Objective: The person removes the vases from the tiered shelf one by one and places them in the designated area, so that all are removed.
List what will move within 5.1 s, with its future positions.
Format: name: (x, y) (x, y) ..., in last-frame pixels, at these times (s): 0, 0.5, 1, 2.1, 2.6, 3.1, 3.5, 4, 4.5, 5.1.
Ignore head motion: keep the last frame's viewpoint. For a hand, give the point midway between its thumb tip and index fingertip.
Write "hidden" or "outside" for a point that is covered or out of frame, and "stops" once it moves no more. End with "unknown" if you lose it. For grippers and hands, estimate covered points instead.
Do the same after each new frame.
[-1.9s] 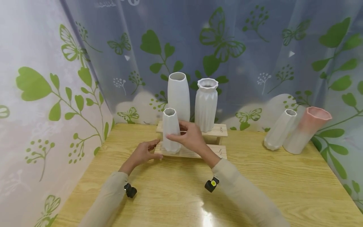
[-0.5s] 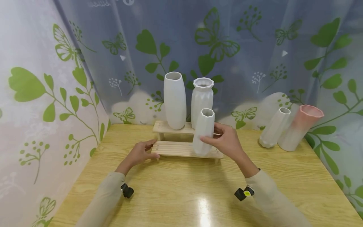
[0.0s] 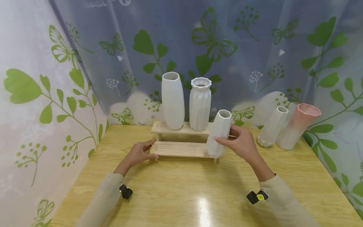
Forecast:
small white faceted vase: (219, 134) (234, 134) (241, 131) (244, 126) stops
right hand: (216, 132) (230, 132) (238, 129) (239, 124) (240, 123) (240, 123) (242, 123) (244, 123) (250, 127) (241, 127)

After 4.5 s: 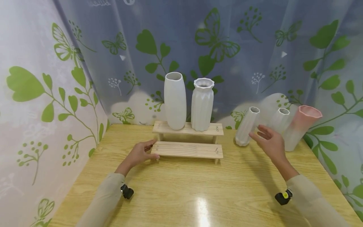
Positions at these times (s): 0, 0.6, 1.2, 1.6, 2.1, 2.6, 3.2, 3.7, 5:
white ribbed vase with scalloped rim: (202, 105) (202, 105) (202, 105) (202, 105) (202, 105) (202, 105) (202, 105) (202, 105) (215, 109)
right hand: (251, 128) (242, 128) (228, 118) (220, 110) (211, 106) (203, 103) (203, 104) (202, 104) (214, 108)

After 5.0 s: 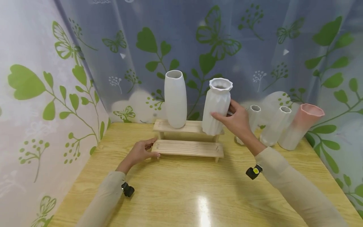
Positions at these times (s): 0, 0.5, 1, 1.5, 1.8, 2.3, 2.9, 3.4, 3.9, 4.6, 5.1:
white ribbed vase with scalloped rim: (216, 108) (226, 111) (238, 118) (251, 122) (257, 128) (270, 134) (284, 138) (293, 141) (297, 141) stops
right hand: (215, 107) (224, 111) (235, 117) (247, 123) (253, 128) (265, 133) (281, 137) (289, 139) (294, 139) (293, 140) (294, 143)

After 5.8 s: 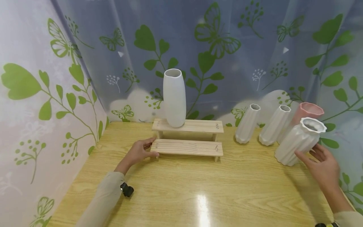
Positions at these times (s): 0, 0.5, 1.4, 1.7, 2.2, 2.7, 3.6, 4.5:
right hand: (298, 145) (298, 149) (269, 142) (258, 139) (243, 130) (229, 120) (204, 112) (184, 101)

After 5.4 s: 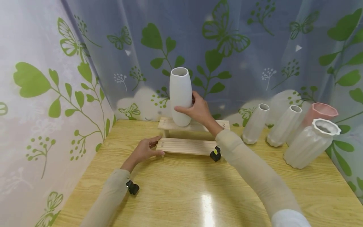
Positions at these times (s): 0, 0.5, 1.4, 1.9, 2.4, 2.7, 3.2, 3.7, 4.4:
tall smooth white vase: (181, 97) (182, 97) (192, 98) (204, 99) (218, 104) (228, 107) (244, 111) (253, 119) (261, 132)
right hand: (182, 100) (182, 100) (191, 101) (202, 104) (215, 108) (224, 111) (238, 115) (247, 122) (256, 134)

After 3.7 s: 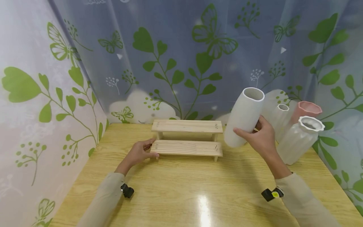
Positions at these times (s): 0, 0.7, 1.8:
tall smooth white vase: (244, 118) (252, 131) (262, 136)
right hand: (238, 121) (247, 132) (256, 137)

